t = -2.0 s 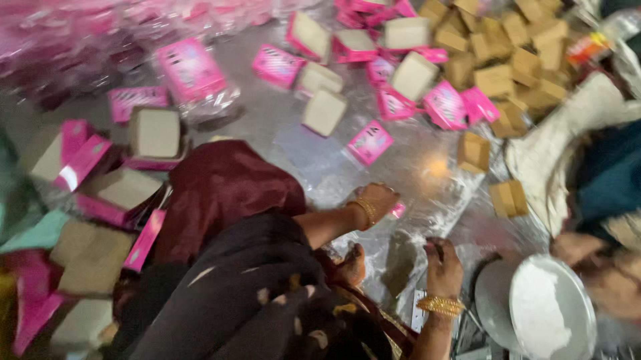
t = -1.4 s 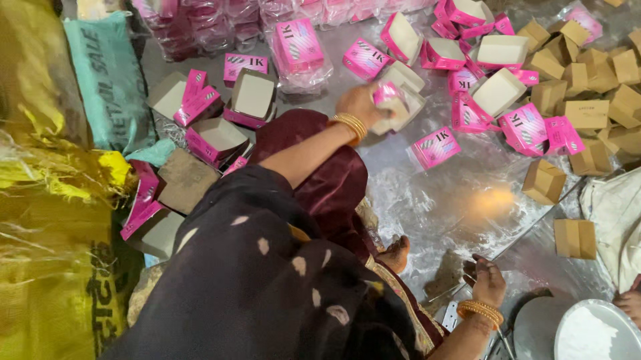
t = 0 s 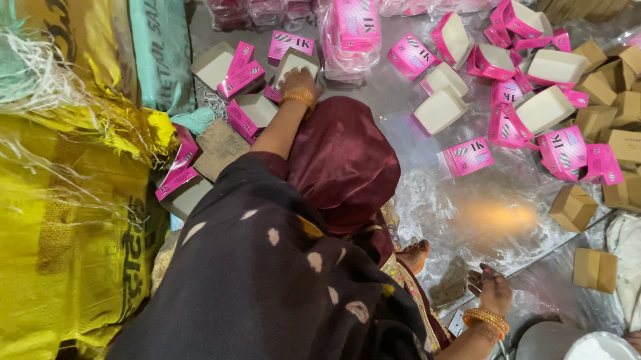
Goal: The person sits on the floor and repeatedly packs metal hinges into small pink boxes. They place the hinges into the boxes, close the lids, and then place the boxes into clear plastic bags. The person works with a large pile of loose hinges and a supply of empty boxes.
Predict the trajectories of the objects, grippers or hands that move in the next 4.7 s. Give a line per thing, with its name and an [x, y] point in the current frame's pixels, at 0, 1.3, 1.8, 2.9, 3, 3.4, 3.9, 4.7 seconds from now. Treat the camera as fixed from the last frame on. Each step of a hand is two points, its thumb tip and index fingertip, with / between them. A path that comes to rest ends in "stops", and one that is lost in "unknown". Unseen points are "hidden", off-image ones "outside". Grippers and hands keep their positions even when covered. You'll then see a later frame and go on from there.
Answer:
pink IK box lid: [412, 56] [412, 56] [412, 56] [412, 56] [412, 56] [426, 42] [458, 56] [402, 69]
pink IK box lid: [290, 46] [290, 46] [290, 46] [290, 46] [290, 46] [290, 46] [290, 46] [294, 31]
pink box tray with white interior: [439, 111] [439, 111] [450, 104] [284, 97] [281, 96] [268, 90] [268, 90] hidden
pink box tray with white interior: [294, 69] [316, 78] stops
left hand: [322, 89]/[306, 75] [362, 69]/[354, 68] [451, 90]/[466, 67] [303, 59]/[297, 53] [325, 67]/[322, 59] [452, 66]/[446, 21] [466, 72]/[447, 37] [307, 43]/[316, 6]
right hand: [487, 270]/[483, 265] [479, 271]/[474, 266] [485, 264]/[485, 256] [472, 263]/[470, 254] [471, 267]/[470, 257] [477, 267]/[477, 257] [472, 264]/[469, 250] [454, 269]/[450, 262]

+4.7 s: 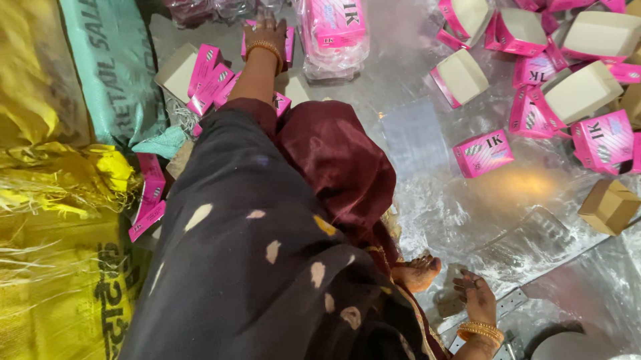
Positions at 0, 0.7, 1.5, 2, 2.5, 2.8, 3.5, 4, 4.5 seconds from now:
pink IK box lid: [322, 88] [245, 114] stops
pink IK box lid: [267, 43] [326, 38] [503, 266] [488, 267] [503, 259] [491, 246] [486, 225] [486, 212] [478, 212]
cardboard tray of metal hinges: hidden outside outside [553, 251] [496, 225] [490, 215] [473, 209] hidden hidden
left hand: [279, 55]/[282, 15] [320, 59]/[307, 27] [477, 272]/[552, 263] [514, 240]/[570, 237] [460, 231]/[491, 198] [484, 209]/[478, 187] [483, 202]/[481, 191] [479, 196]/[474, 192] [453, 205]/[466, 195]
right hand: [467, 279]/[462, 270] [509, 281]/[511, 273] [483, 276]/[562, 269] [464, 287]/[520, 279] [476, 270]/[535, 268] [462, 258]/[532, 257] [455, 238]/[523, 222] [455, 201]/[530, 197] [446, 209]/[504, 188]

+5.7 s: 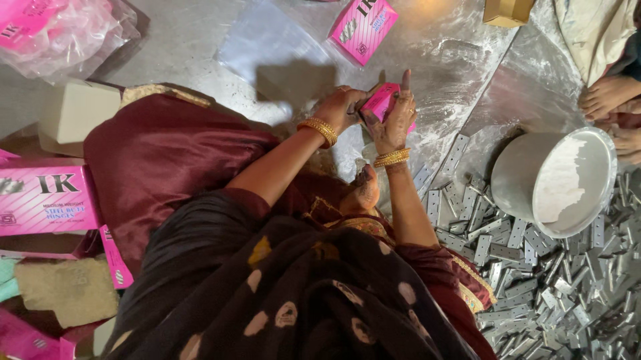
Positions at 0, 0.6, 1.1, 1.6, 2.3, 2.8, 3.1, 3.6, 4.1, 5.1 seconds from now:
pink IK box lid: [385, 105] [382, 106] [390, 112] [396, 111] [416, 112] [433, 114] [443, 124] [456, 132] stops
clear plastic bag: hidden hidden hidden hidden hidden hidden [423, 160] [431, 125] [437, 116] [450, 129]
left hand: [360, 119]/[366, 98] [359, 110]/[361, 101] [352, 102]/[356, 92] [363, 98]/[365, 92] [388, 119]/[390, 96] [426, 147]/[430, 112] [428, 141]/[431, 99] [450, 121]/[450, 90] [472, 103]/[468, 78] [495, 106]/[458, 90]
right hand: [358, 113]/[410, 78] [355, 113]/[400, 73] [375, 99]/[386, 82] [399, 111]/[425, 85] [411, 152]/[411, 151] [451, 149]/[452, 146] [431, 143]/[440, 141] [445, 132]/[454, 126] [450, 98]/[458, 95] [473, 111]/[487, 101]

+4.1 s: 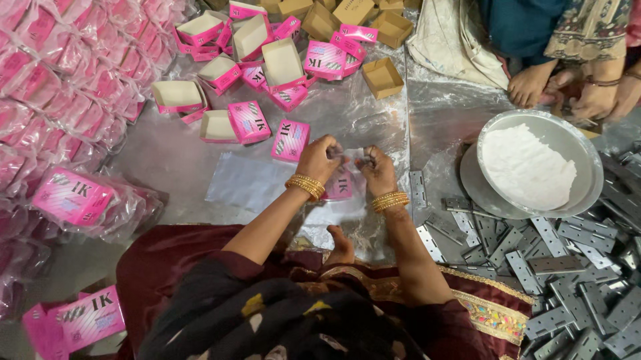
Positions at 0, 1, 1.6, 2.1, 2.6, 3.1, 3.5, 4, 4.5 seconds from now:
clear plastic bag: [348, 180] [353, 183] [351, 191] [351, 195] [338, 177] [340, 181] [343, 180] [339, 189] [338, 188]
left hand: [350, 160]/[338, 149] [356, 154]/[340, 158] [355, 155]/[346, 155] [340, 155]/[336, 158] [325, 161]/[326, 159] [325, 166]/[327, 165] [326, 168]/[327, 165] [314, 184]/[319, 179] [312, 187]/[316, 181]
right hand: [359, 165]/[360, 160] [365, 163]/[365, 152] [362, 167]/[365, 159] [381, 152]/[373, 154] [364, 171]/[362, 178] [367, 182]/[358, 184] [366, 185]/[361, 186] [364, 184]/[362, 188] [359, 188]/[357, 195]

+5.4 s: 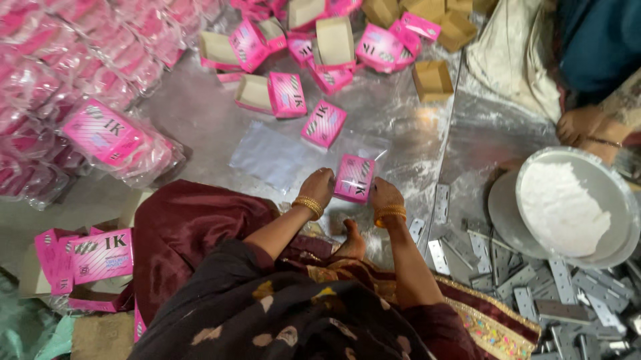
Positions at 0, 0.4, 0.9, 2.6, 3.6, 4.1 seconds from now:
pink IK box lid: [101, 255] [101, 255] [101, 255] [101, 255] [115, 263] [160, 162]
pink IK box lid: [355, 178] [347, 187] [347, 199] hidden [141, 165] hidden
clear plastic bag: [358, 167] [355, 182] [361, 189] hidden [143, 166] hidden
left hand: [331, 181]/[332, 181] [334, 178]/[327, 175] [346, 192]/[345, 188] unknown
right hand: [375, 184]/[375, 184] [378, 179]/[379, 186] [397, 199]/[391, 198] [408, 206]/[403, 207] [405, 209]/[399, 206] [412, 211]/[410, 205]

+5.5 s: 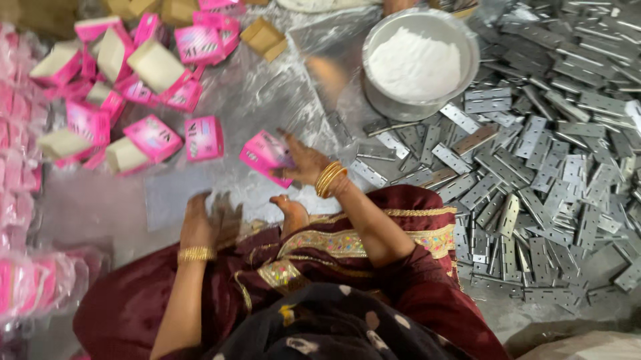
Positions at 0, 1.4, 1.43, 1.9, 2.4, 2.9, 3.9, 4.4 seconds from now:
pink IK box lid: [269, 158] [286, 123] [286, 123] [286, 122] [283, 124] [278, 134] [277, 142] [277, 143]
left hand: [219, 206]/[207, 193] [222, 225]/[194, 218] [222, 225]/[194, 218] [223, 227]/[199, 220] [224, 227]/[202, 222] stops
right hand: [275, 177]/[280, 128] [293, 129]/[304, 119] [292, 129]/[304, 119] [291, 129]/[305, 116] [287, 134]/[302, 117] [283, 147]/[305, 117] [282, 156]/[301, 122] [281, 157]/[300, 124]

